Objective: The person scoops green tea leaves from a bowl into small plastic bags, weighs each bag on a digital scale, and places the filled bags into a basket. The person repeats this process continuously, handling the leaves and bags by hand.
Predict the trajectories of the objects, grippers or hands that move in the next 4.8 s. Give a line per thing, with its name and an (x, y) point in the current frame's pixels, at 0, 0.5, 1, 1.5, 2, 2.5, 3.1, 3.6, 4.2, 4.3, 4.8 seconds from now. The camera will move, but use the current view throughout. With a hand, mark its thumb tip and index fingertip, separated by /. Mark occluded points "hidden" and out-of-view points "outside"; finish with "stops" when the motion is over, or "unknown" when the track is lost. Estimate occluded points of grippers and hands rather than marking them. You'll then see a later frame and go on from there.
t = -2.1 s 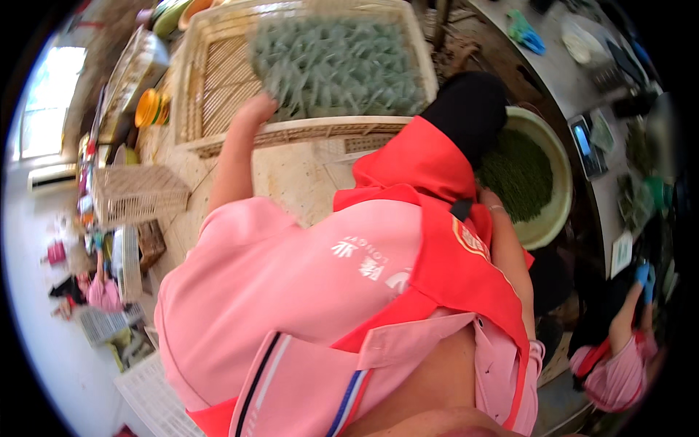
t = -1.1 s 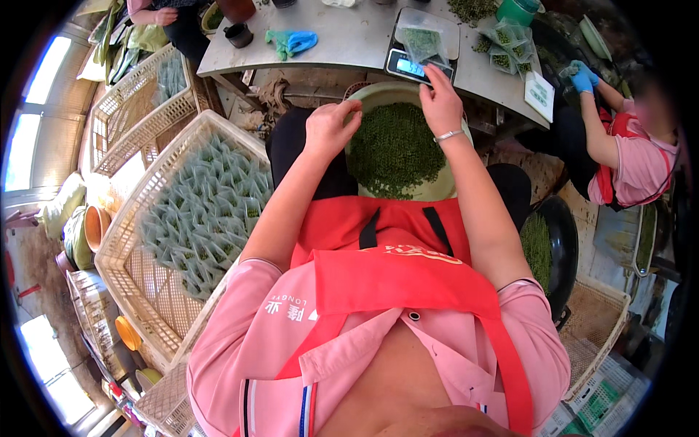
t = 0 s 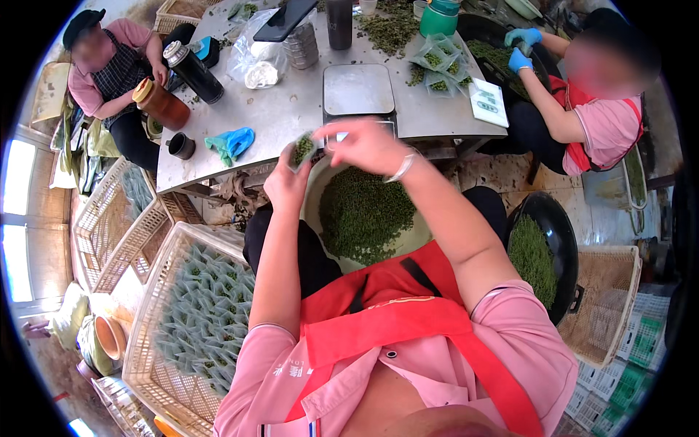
small clear bag of greens: (303, 150) (299, 150) (170, 325) (205, 369) hidden hidden hidden hidden hidden hidden hidden
small clear bag of greens: hidden (404, 53) (363, 100) (363, 100) (363, 100) (363, 100) (363, 100) (363, 100) (363, 100) (363, 100) (340, 94)
small green sprig: hidden hidden hidden hidden hidden (367, 207) (363, 213) (372, 221) hidden hidden hidden
left hand: (308, 160)/(290, 145) (296, 155)/(287, 150) (169, 333)/(164, 322) (202, 366)/(200, 368) (249, 283)/(234, 271) (368, 216)/(363, 202) (361, 219)/(358, 211) (374, 229)/(364, 223) (306, 171)/(305, 169) (277, 155)/(279, 153) (302, 154)/(290, 146)
right hand: (338, 140)/(325, 129) (414, 60)/(411, 54) (382, 160)/(374, 151) (362, 221)/(354, 212) (369, 230)/(362, 224) (369, 201)/(364, 201) (366, 214)/(361, 206) (377, 217)/(371, 213) (396, 164)/(394, 151) (397, 155)/(396, 139) (347, 113)/(345, 108)

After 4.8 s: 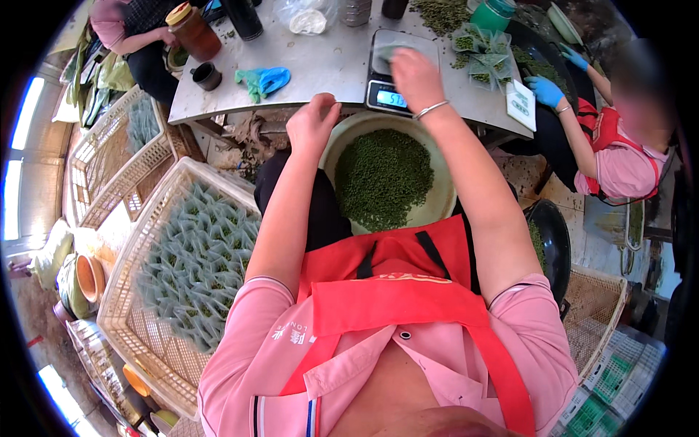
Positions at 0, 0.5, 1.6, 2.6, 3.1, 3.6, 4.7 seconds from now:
small clear bag of greens: (391, 55) (338, 100) (307, 115) (193, 340) hidden hidden hidden
small clear bag of greens: hidden hidden (421, 40) (395, 62) stops
left hand: (337, 104)/(327, 94) (336, 113)/(332, 94) (285, 119)/(288, 111) (192, 332)/(171, 332) (323, 167)/(318, 153) (351, 165)/(348, 157) (387, 175)/(386, 166)
right hand: (392, 74)/(391, 70) (346, 121)/(344, 119) (422, 65)/(421, 49) (373, 222)/(372, 218) (396, 186)/(396, 183) (414, 142)/(415, 137) (404, 170)/(400, 163)

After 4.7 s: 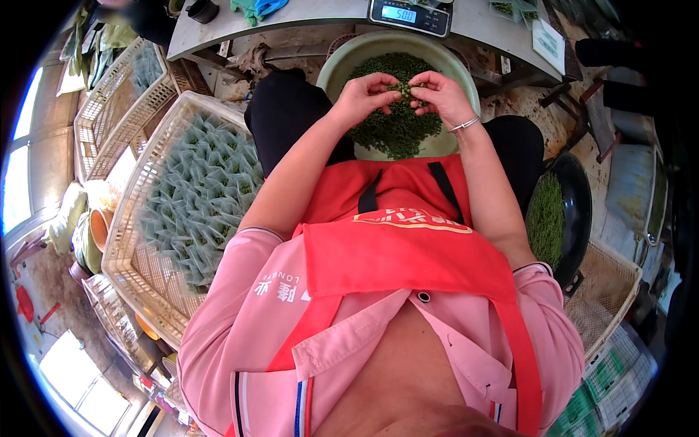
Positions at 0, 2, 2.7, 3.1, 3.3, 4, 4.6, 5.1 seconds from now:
small green sprig: (404, 91) (425, 3) (427, 6) (426, 6) (422, 1) (423, 3) (424, 5) hidden
left hand: (395, 94)/(395, 85) (392, 104)/(391, 91) (389, 100)/(389, 90) (397, 90)/(400, 75) (413, 35)/(424, 15) (411, 22)/(419, 6) (347, 47)/(344, 41) (352, 21)/(337, 4)
right hand: (413, 88)/(410, 82) (431, 22)/(429, 3) (430, 20)/(431, 16) (432, 23)/(435, 10) (422, 16)/(425, 5) (433, 25)/(433, 28) (420, 29)/(417, 24) outside

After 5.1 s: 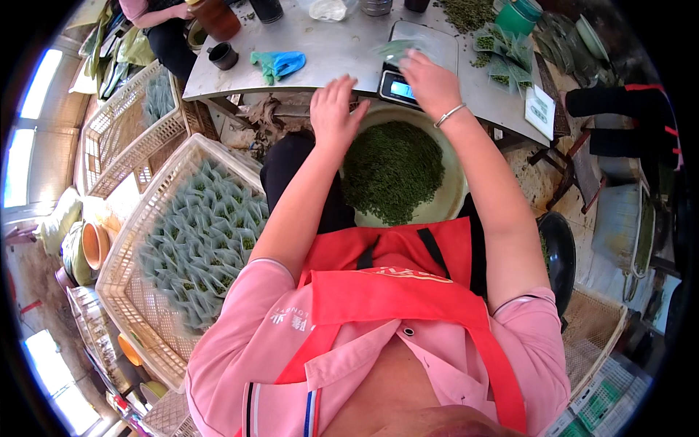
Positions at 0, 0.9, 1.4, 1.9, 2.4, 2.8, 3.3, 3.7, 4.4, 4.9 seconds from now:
small clear bag of greens: (396, 50) (343, 87) (337, 95) (130, 311) (164, 300) hidden hidden hidden hidden hidden
small clear bag of greens: hidden hidden (477, 51) (416, 57) (416, 57) (416, 57) (416, 57) (347, 78) (343, 84) (344, 85)
left hand: (363, 95)/(352, 77) (351, 95)/(331, 82) (321, 93)/(323, 89) (132, 313)/(133, 316) (162, 295)/(154, 295) (270, 186)/(262, 169) (347, 98)/(344, 93) (354, 102)/(336, 86) (352, 92)/(336, 78) (352, 91)/(331, 79)
right hand: (407, 72)/(406, 68) (429, 93)/(425, 72) (493, 54)/(487, 43) (417, 124)/(410, 116) (380, 214)/(377, 208) (392, 207)/(391, 206) (420, 99)/(422, 87) (360, 99)/(359, 94) (401, 90)/(392, 79) (520, 92)/(523, 77)

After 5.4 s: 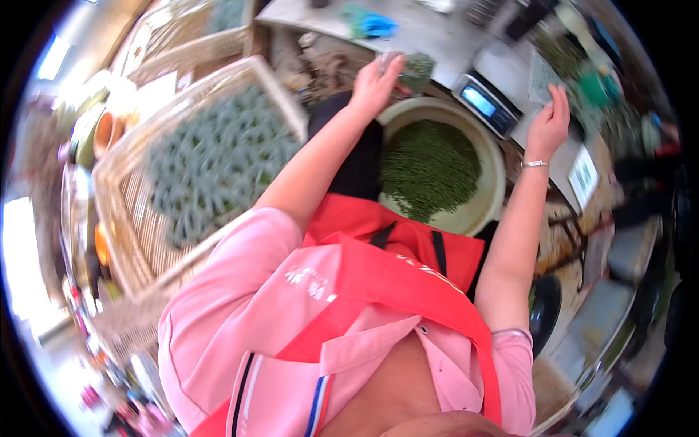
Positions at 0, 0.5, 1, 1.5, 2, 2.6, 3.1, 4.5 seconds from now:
small clear bag of greens: (413, 71) (111, 181) (152, 172) hidden hidden hidden hidden hidden
small clear bag of greens: (543, 82) (508, 80) (508, 80) (508, 80) (508, 80) (508, 80) (508, 80) (440, 76)
left hand: (400, 60)/(404, 57) (117, 176)/(115, 181) (151, 166)/(138, 168) (377, 122)/(383, 112) (410, 131)/(412, 126) (412, 129)/(415, 124) (433, 88)/(432, 81) (436, 84)/(428, 63)
right hand: (551, 103)/(552, 86) (481, 153)/(480, 144) (410, 197)/(411, 184) (422, 206)/(423, 205) (512, 122)/(512, 117) (423, 206)/(423, 205) (496, 144)/(501, 135) (571, 95)/(578, 86)

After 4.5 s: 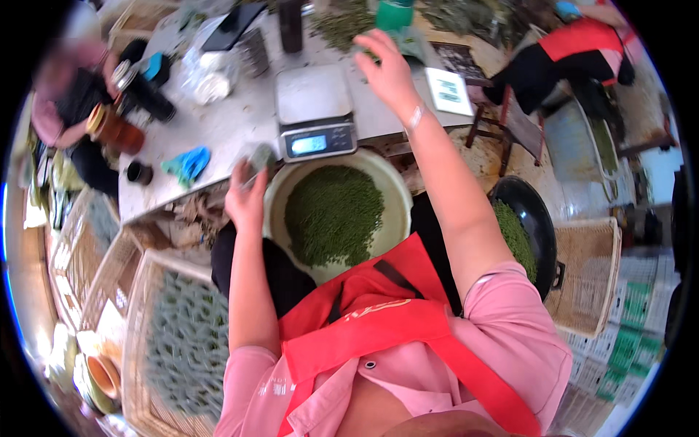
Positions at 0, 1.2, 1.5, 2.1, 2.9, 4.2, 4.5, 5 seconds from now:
small clear bag of greens: (258, 162) (158, 432) outside (207, 420) hidden hidden hidden hidden
left hand: (262, 171)/(243, 160) (151, 428)/(147, 419) outside (198, 409)/(198, 409) (185, 414)/(188, 414) (244, 264)/(237, 253) (273, 221)/(271, 211) (268, 198)/(265, 189)
right hand: (355, 57)/(354, 39) (351, 248)/(352, 238) (357, 241)/(358, 235) (340, 230)/(337, 228) (354, 211)/(353, 212) (328, 198)/(325, 196) (342, 265)/(337, 263) (343, 228)/(341, 226)

